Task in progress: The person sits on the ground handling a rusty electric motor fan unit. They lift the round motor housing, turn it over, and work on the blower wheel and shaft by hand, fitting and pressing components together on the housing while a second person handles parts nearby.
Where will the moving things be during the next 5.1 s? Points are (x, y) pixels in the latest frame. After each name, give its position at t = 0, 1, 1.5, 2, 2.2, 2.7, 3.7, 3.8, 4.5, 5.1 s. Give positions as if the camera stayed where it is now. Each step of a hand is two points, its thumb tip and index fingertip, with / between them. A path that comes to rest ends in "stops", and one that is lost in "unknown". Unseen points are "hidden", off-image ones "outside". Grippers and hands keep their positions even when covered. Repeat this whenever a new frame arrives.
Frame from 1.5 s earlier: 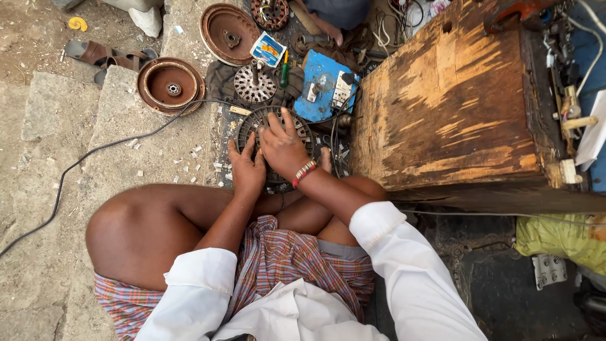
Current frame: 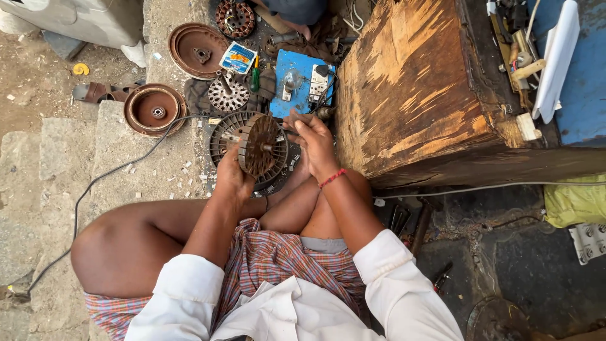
rusty slotted motor core with shaft: (259, 146) (275, 154) (263, 162) (260, 154) (262, 155) (255, 160) (253, 165) (251, 164) (260, 166) (261, 168)
left hand: (241, 143)/(253, 137) (267, 148)/(273, 148) (262, 156)/(256, 156) (254, 144)/(250, 141) (261, 164)/(255, 139) (250, 171)/(243, 158) (248, 176)/(243, 159) (249, 176)/(244, 159) (252, 178)/(253, 166) (250, 178)/(253, 170)
right hand: (299, 123)/(293, 116) (299, 123)/(293, 118) (266, 140)/(258, 133) (257, 130)/(253, 123) (259, 126)/(255, 118) (260, 137)/(246, 133) (258, 137)/(247, 134) (256, 138)/(245, 135) (264, 136)/(251, 138) (272, 138)/(260, 137)

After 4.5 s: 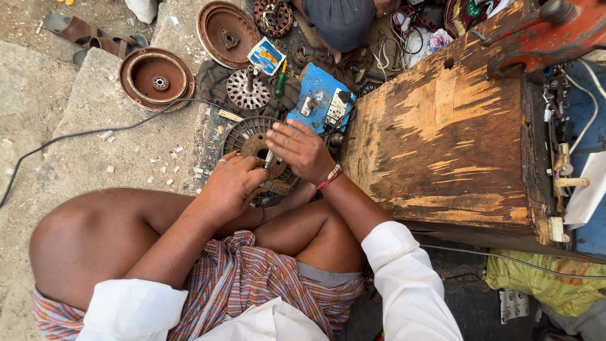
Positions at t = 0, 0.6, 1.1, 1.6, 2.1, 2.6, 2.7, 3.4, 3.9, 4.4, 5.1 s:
rusty slotted motor core with shaft: (269, 180) (270, 182) (270, 179) (268, 181) (267, 183) (266, 182) (265, 183) (265, 186) (263, 198) (263, 192) (265, 190)
left hand: (258, 190)/(263, 178) (256, 189)/(261, 182) (258, 189)/(264, 180) (259, 189)/(265, 180) (256, 194)/(259, 185) (253, 195)/(258, 185) (253, 195)/(257, 185) (250, 199)/(255, 189) (247, 215)/(257, 201) (245, 209)/(257, 194) (245, 204)/(255, 191)
right hand: (280, 150)/(266, 148) (288, 155)/(276, 150) (302, 142)/(286, 138) (279, 154)/(267, 152) (283, 157)/(270, 153) (288, 154)/(271, 148) (280, 159)/(265, 154) (286, 148)/(274, 138) (279, 165)/(270, 155) (274, 166)/(267, 152) (274, 166)/(265, 154)

